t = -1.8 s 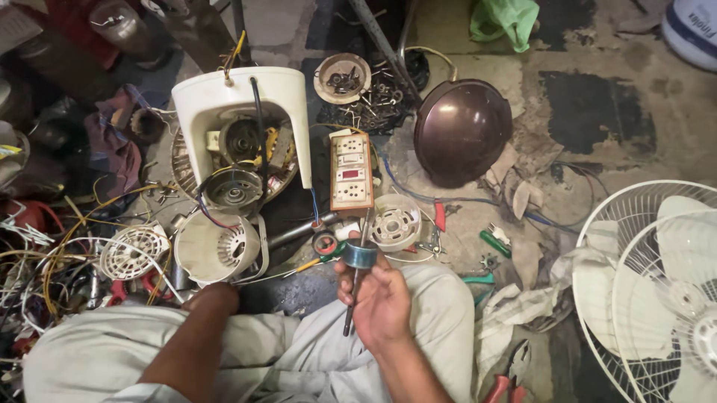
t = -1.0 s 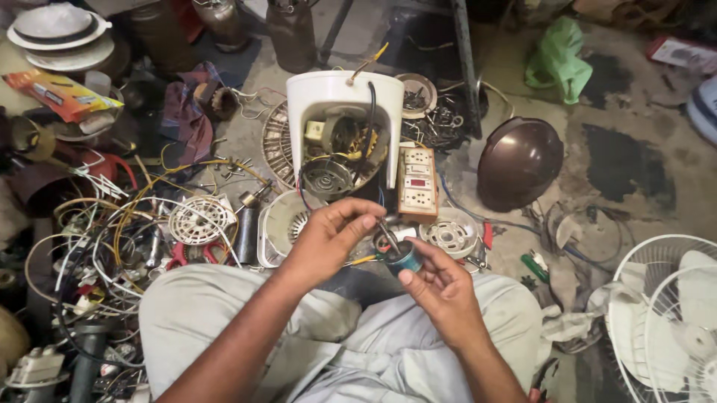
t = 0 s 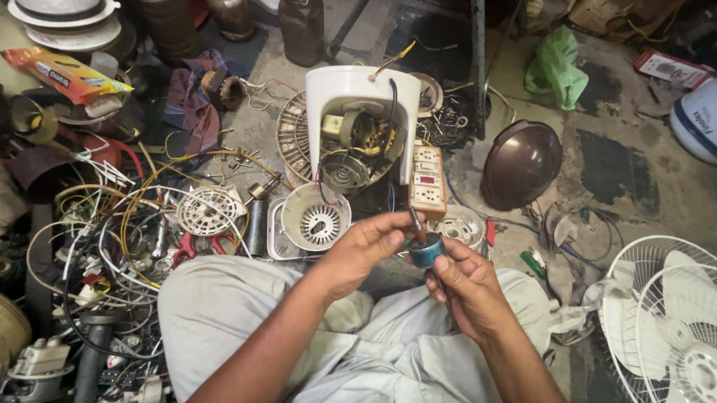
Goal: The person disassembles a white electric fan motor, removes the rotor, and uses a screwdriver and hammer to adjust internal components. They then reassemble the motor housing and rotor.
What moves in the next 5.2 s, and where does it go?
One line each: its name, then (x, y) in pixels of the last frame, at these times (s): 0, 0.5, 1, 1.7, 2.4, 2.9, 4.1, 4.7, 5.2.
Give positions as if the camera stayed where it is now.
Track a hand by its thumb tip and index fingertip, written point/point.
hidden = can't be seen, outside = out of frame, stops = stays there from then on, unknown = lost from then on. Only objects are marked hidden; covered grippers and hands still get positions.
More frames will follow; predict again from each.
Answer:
blue rotor with steel shaft: (426, 250) (435, 259) (402, 250) (381, 265) (348, 225) (368, 247) (349, 246) (393, 260) (410, 274)
brownish rotor with steel shaft: (258, 191) (258, 191) (258, 191) (258, 191) (258, 191) (258, 191) (258, 191) (258, 191) (269, 178)
left hand: (402, 237)/(418, 226) (432, 231)/(439, 237) (429, 258)/(416, 237) (378, 291)/(392, 241) (354, 246)/(340, 196) (377, 267)/(363, 213) (364, 264)/(347, 221) (376, 284)/(374, 257) (262, 187)/(257, 181)
right hand: (441, 262)/(427, 242) (459, 265)/(436, 247) (442, 258)/(448, 233) (395, 279)/(398, 261) (411, 210)/(396, 208) (387, 241)/(382, 237) (377, 257)/(371, 237) (403, 267)/(389, 260) (407, 277)/(401, 274)

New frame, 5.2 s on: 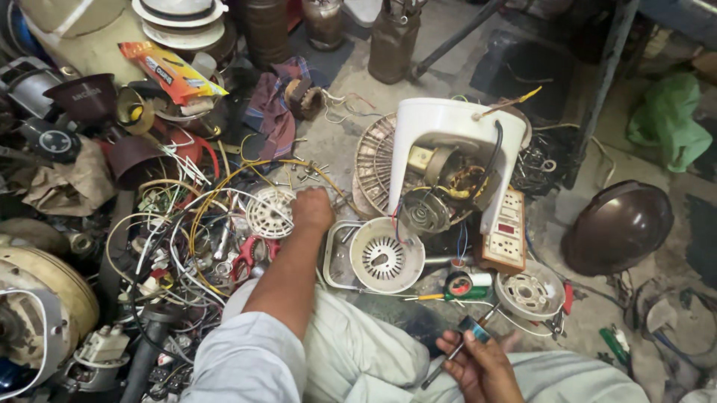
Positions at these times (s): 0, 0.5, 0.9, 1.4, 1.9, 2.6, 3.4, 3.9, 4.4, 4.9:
blue rotor with steel shaft: (474, 331) (481, 343) (476, 293) (455, 267) (449, 272) (456, 326) hidden hidden hidden hidden
brownish rotor with steel shaft: (333, 200) (344, 187) (344, 153) (408, 278) (410, 281) (357, 263) hidden hidden hidden (325, 203)
left hand: (326, 207)/(322, 199) (350, 197)/(334, 183) (362, 172)/(353, 141) (402, 279)/(413, 233) (405, 282)/(417, 245) (367, 249)/(377, 228) (336, 169)/(340, 168) (340, 168)/(348, 167) (339, 172)/(342, 170) (333, 165)/(335, 161)
right hand: (471, 335)/(463, 328) (475, 344)/(475, 328) (475, 306)/(470, 284) (450, 292)/(446, 244) (444, 296)/(440, 252) (447, 348)/(452, 310) (448, 342)/(457, 326) unknown

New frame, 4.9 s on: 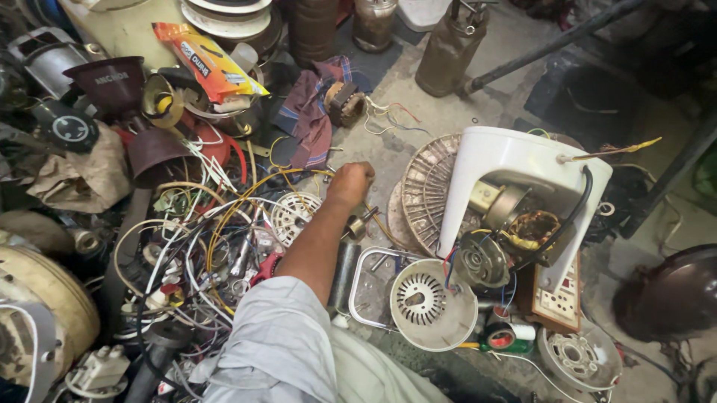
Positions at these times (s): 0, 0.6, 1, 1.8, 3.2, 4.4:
blue rotor with steel shaft: hidden hidden (562, 381) outside outside (558, 311)
left hand: (371, 179)/(373, 174) (359, 179)/(362, 170) (500, 312)/(499, 302) (514, 348)/(520, 327) (563, 400)/(578, 359) (473, 272)/(450, 242)
right hand: (464, 394)/(475, 374) (494, 385)/(508, 363) outside/(571, 355) outside/(594, 384) outside/(595, 381) (548, 337)/(573, 291)

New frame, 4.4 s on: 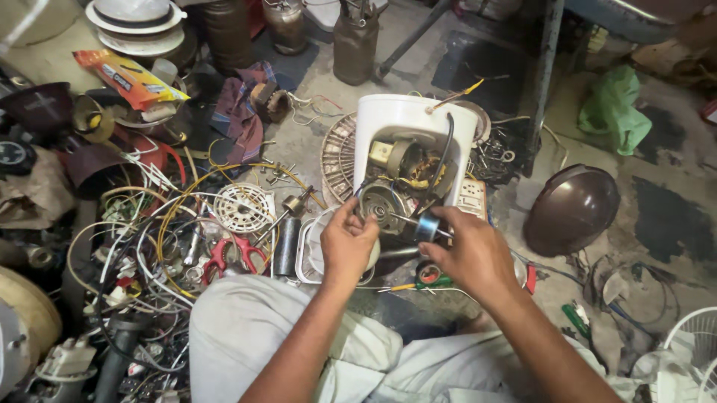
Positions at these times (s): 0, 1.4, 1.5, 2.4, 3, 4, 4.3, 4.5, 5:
blue rotor with steel shaft: (427, 227) (434, 292) (426, 298) (449, 186) (454, 235) (480, 230) (498, 232) (515, 251) (526, 254)
metal motor housing with gearbox: (398, 158) (401, 155) (402, 157) (404, 173) (404, 169) (401, 166) stops
left hand: (374, 218)/(355, 200) (390, 160)/(401, 146) (391, 158)/(404, 142) (381, 172)/(393, 159) (395, 197)/(408, 183) (348, 196)/(365, 181) unknown
right hand: (423, 249)/(435, 210) (428, 304)/(438, 282) (426, 311)/(431, 284) (445, 201)/(462, 167) (445, 251)/(461, 228) (459, 237)/(479, 221) (477, 242)/(496, 226) (495, 264)/(519, 243) (510, 271)/(528, 239)

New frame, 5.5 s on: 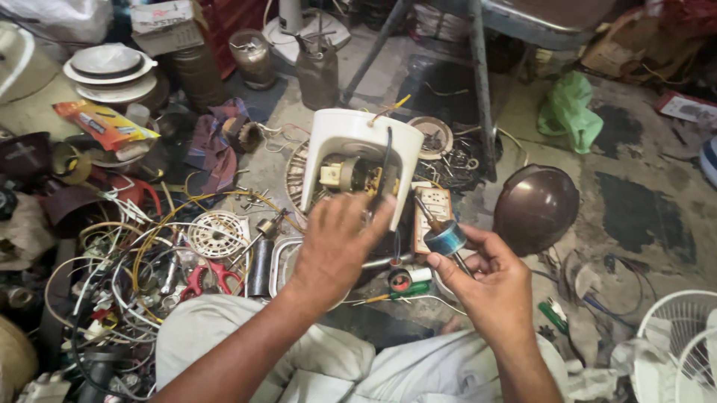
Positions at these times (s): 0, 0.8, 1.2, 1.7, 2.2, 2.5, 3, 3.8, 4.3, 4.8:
blue rotor with steel shaft: (445, 238) (427, 278) (395, 321) (395, 347) stops
motor stator with copper windings: (382, 182) (382, 182) (382, 182) (356, 181) (371, 187) (360, 192) (327, 219) (336, 217) (335, 210) (339, 208)
metal motor housing with gearbox: (350, 175) (350, 175) (344, 174) (344, 182) (347, 183) (344, 186) (309, 209) (324, 215) (326, 216) (318, 215)
white vented plastic motor cover: (311, 281) (311, 281) (311, 281) (311, 281) (327, 276) (311, 265) (294, 273) (306, 283) stops
left hand: (350, 236)/(383, 198) (338, 210)/(331, 174) (314, 188)/(327, 155) (328, 180)/(338, 154) (330, 180)/(341, 160) (325, 183)/(337, 159) (304, 219)/(299, 178) (318, 230)/(313, 184) (328, 229)/(318, 184) (336, 226)/(318, 184)
right hand: (435, 258)/(454, 229) (408, 281)/(420, 272) (394, 320)/(388, 300) (355, 192)/(356, 168) (375, 218)/(387, 169) (368, 224)/(366, 165) (323, 250)/(307, 182) (328, 255)/(307, 184) (319, 248)/(307, 179) (322, 231)/(328, 161)

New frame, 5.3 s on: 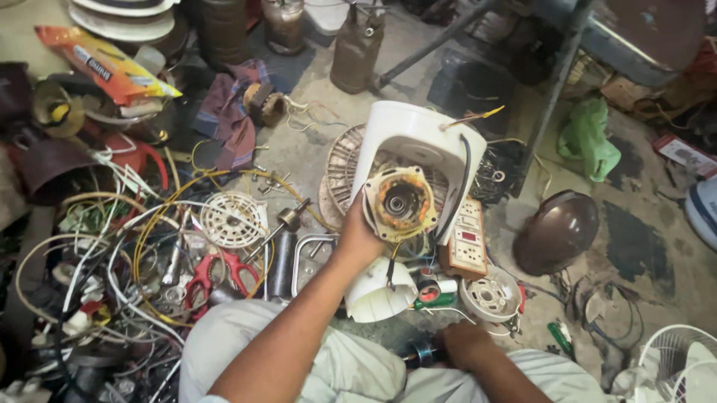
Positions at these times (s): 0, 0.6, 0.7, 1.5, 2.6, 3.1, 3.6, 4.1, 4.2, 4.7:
blue rotor with steel shaft: (419, 354) (479, 320) (523, 319) (434, 220) (435, 216) (427, 218) (429, 213) (435, 225) (435, 226) (442, 222)
motor stator with copper windings: (400, 203) (404, 205) (405, 209) (425, 221) (427, 218) (428, 220) (427, 216) (431, 224) (432, 225) (437, 227)
metal motor housing with gearbox: (394, 205) (397, 206) (398, 211) (401, 224) (402, 221) (401, 222) (399, 218) (401, 225) (401, 226) (410, 231)
left hand: (407, 225)/(388, 184) (406, 227)/(388, 187) (409, 230)/(391, 190) (427, 242)/(410, 196) (428, 239)/(413, 195) (429, 240)/(414, 194) (428, 237)/(410, 189) (427, 245)/(416, 200) (425, 243)/(415, 198) (440, 261)/(415, 196)
right hand: (447, 358)/(439, 343) (537, 337)/(512, 320) (564, 320)/(551, 307) (505, 228)/(503, 212) (494, 235)/(489, 217) (474, 231)/(470, 207) (475, 208)/(465, 200) (479, 227)/(481, 213) (478, 231)/(480, 218) (472, 193)/(473, 175)

